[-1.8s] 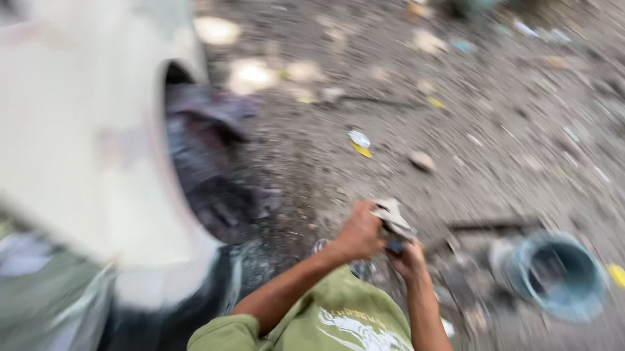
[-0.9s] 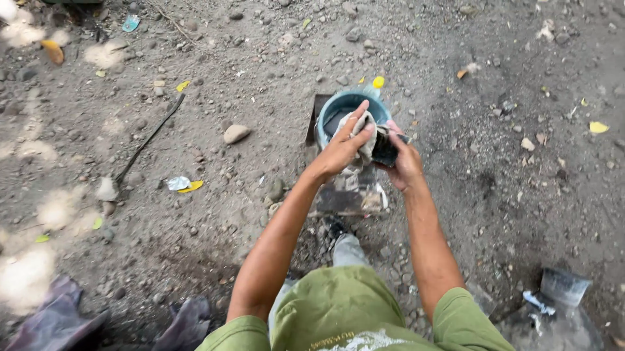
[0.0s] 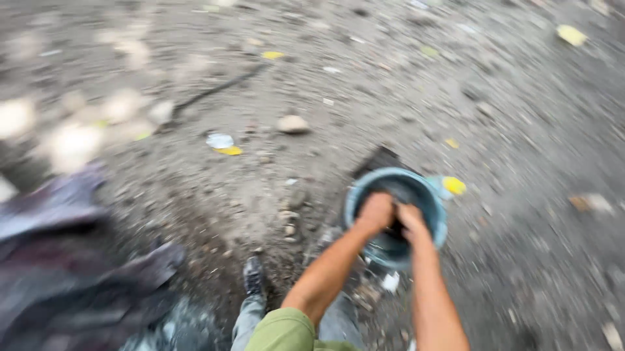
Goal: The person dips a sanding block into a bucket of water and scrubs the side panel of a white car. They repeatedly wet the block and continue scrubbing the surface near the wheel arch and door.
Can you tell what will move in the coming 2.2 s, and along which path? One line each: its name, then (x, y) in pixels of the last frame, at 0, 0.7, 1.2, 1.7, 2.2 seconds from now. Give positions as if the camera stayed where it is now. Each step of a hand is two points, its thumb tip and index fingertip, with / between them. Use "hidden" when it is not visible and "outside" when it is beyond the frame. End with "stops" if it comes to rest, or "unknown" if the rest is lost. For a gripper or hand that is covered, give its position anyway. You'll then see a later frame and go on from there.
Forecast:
beige cloth rag: (414, 204) (417, 212) (397, 209) (420, 216) (427, 198)
left hand: (389, 205)/(389, 202) (427, 209)/(415, 195) (396, 196)/(398, 196) (421, 196)/(417, 213) (454, 210)/(436, 210)
right hand: (397, 201)/(398, 205) (427, 204)/(414, 196) (443, 226)/(453, 213) (437, 205)/(416, 200) (453, 201)/(432, 196)

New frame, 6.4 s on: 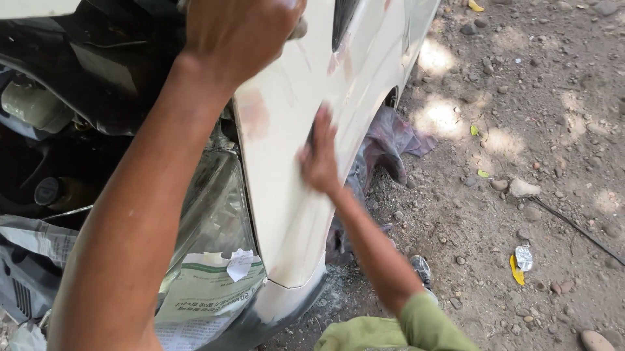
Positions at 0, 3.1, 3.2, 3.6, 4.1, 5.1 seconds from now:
beige cloth rag: (298, 27) hidden outside outside (290, 9) outside
black sanding block: (312, 135) (324, 70) (318, 74) (302, 105) (295, 152) (327, 96)
right hand: (304, 144)/(320, 113) (310, 105)/(327, 69) (300, 114)/(323, 77) (303, 118)/(326, 84) (294, 149)/(316, 112) (313, 126)/(336, 96)

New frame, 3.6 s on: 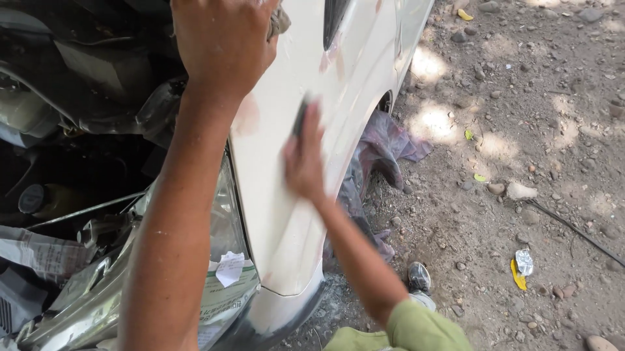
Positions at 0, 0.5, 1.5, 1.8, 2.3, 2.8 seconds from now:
black sanding block: (300, 119) (292, 165) (324, 110) (342, 92) (323, 118) (298, 172)
left hand: (263, 17)/(264, 1) (263, 13)/(278, 3) (269, 22)/(258, 12) (268, 27)/(261, 17) (266, 23)/(255, 13) (261, 25)/(249, 13)
right hand: (300, 131)/(322, 99) (291, 161)/(313, 126) (311, 139)/(333, 110) (327, 116)/(347, 90) (315, 136)/(337, 108) (291, 180)/(314, 144)

